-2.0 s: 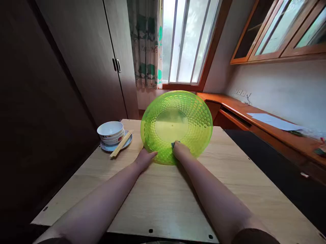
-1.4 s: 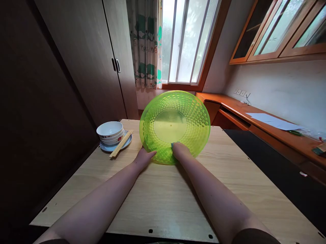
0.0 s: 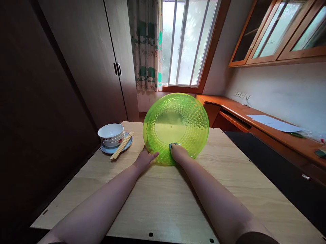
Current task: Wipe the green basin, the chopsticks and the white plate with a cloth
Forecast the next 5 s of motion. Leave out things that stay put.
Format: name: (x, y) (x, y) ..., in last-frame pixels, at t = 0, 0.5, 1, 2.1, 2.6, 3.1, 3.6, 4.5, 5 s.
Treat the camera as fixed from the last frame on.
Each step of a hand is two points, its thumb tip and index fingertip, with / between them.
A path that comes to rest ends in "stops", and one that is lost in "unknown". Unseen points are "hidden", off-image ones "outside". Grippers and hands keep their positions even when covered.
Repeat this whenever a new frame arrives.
right hand: (172, 149)/(171, 150) (169, 150)/(167, 149) (172, 150)/(168, 147) (169, 149)/(165, 146) (177, 148)/(174, 146) (172, 148)/(169, 145) (173, 148)/(171, 146) (168, 150)/(166, 149) (167, 149)/(172, 147)

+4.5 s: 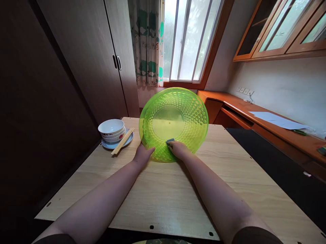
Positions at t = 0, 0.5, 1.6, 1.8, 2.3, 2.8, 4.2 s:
right hand: (169, 146)/(167, 145) (168, 146)/(173, 144) (174, 146)/(174, 146) (175, 143)/(174, 145) (173, 143)/(171, 143) (170, 144)/(170, 144) (170, 146)/(169, 144)

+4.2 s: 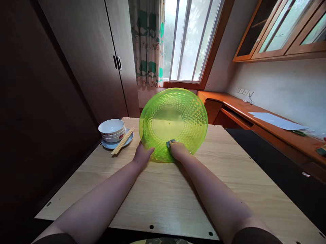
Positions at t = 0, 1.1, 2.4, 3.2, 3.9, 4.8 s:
small blue-grey cloth: (170, 143) (170, 143) (176, 142) (168, 145) (171, 145) (168, 145)
left hand: (153, 147)/(151, 137) (153, 147)/(151, 138) (153, 147)/(151, 137) (157, 146)/(154, 139) (153, 146)/(146, 132) (150, 147)/(142, 131)
right hand: (170, 146)/(169, 144) (164, 148)/(170, 142) (180, 145)/(177, 144) (172, 146)/(169, 144) (173, 149)/(171, 148) (170, 147)/(170, 146)

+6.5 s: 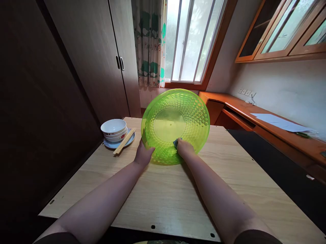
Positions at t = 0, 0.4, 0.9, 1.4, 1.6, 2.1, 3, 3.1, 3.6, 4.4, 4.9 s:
translucent green plastic basin: (175, 126) (175, 126) (178, 126) stops
small blue-grey cloth: (176, 143) (169, 146) (171, 145) (176, 145) (172, 145) (177, 145) (169, 147) (172, 146) (172, 145) (175, 144) (177, 143)
left hand: (152, 147)/(146, 131) (154, 145)/(150, 134) (162, 151)/(161, 143) (158, 150)/(155, 139) (157, 150)/(155, 139) (157, 150)/(155, 139) (156, 149)/(154, 139) (156, 149)/(154, 139) (156, 149)/(154, 139) (162, 151)/(156, 137) (158, 148)/(153, 136)
right hand: (180, 144)/(178, 143) (172, 146)/(171, 146) (174, 144)/(173, 145) (178, 143)/(178, 144) (175, 144)/(175, 145) (180, 144)/(179, 144) (172, 146)/(172, 147) (175, 145)/(175, 145) (175, 145)/(174, 145) (178, 144)/(177, 145) (181, 143)/(179, 142)

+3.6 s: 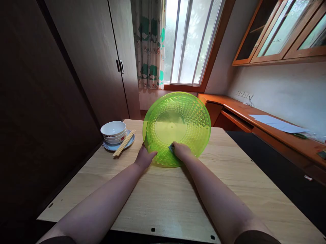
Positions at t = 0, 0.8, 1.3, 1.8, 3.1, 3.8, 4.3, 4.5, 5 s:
left hand: (155, 151)/(154, 141) (162, 153)/(156, 139) (157, 150)/(152, 137) stops
right hand: (174, 147)/(173, 147) (177, 146)/(176, 146) (181, 145)/(178, 144) (171, 147)/(170, 148) (174, 147)/(173, 147) (179, 146)/(177, 146) (175, 146)/(174, 147) (169, 148)/(168, 149) (179, 147)/(177, 146)

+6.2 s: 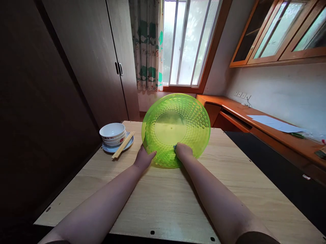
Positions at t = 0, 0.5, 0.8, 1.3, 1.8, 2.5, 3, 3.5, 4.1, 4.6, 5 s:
left hand: (155, 150)/(151, 140) (161, 154)/(156, 144) (159, 154)/(156, 144) (158, 153)/(155, 143) (157, 153)/(154, 143) (159, 153)/(153, 140) (159, 153)/(155, 143) (157, 153)/(153, 141) (161, 155)/(153, 140) (159, 154)/(155, 142) (159, 154)/(154, 142)
right hand: (180, 148)/(178, 148) (177, 149)/(175, 148) (173, 148)/(172, 149) (174, 148)/(173, 149) (179, 149)/(177, 148) (173, 148)/(173, 149) (172, 149)/(172, 149) (175, 148)/(173, 149) stops

